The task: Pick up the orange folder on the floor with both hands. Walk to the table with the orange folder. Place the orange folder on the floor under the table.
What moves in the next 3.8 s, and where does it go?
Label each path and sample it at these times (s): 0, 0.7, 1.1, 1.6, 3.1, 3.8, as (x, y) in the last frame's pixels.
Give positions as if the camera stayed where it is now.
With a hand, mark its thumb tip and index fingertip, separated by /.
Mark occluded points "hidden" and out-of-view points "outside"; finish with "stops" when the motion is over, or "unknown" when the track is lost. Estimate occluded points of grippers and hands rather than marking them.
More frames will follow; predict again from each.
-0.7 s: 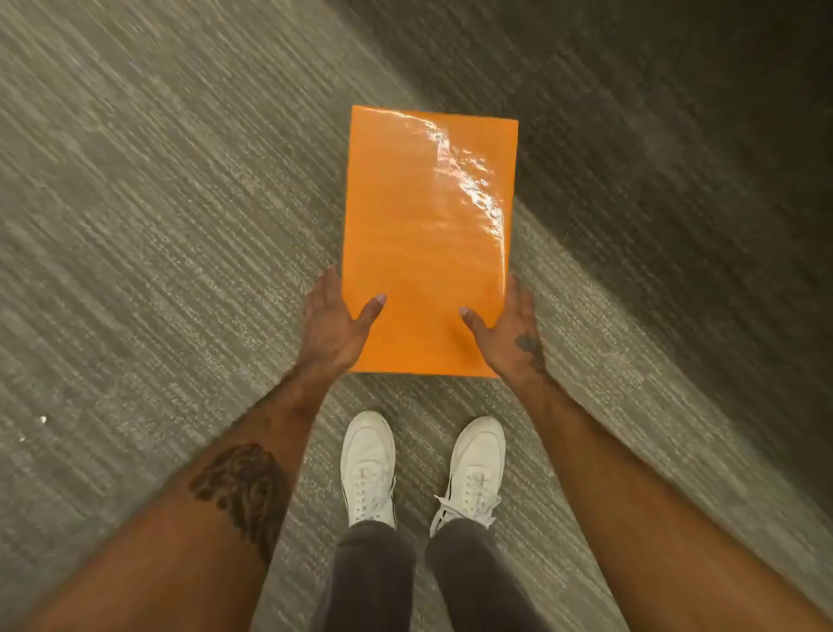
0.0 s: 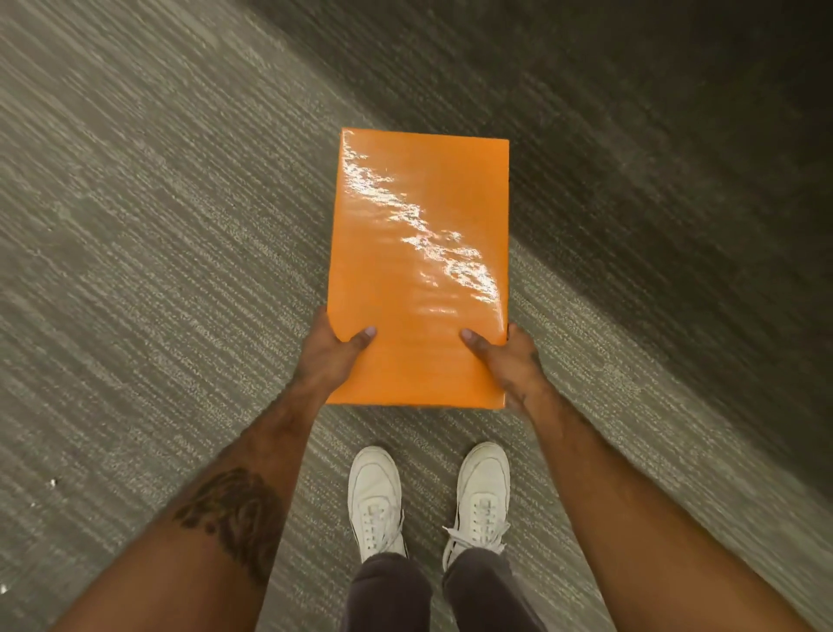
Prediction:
glossy orange folder: (419, 268) (538, 108) outside outside outside outside
left hand: (373, 324)/(340, 301) (445, 168)/(402, 122) (541, 27)/outside outside outside outside
right hand: (460, 329)/(485, 323) (594, 208)/(621, 211) (700, 89)/(710, 117) outside (649, 15)/(663, 66) outside

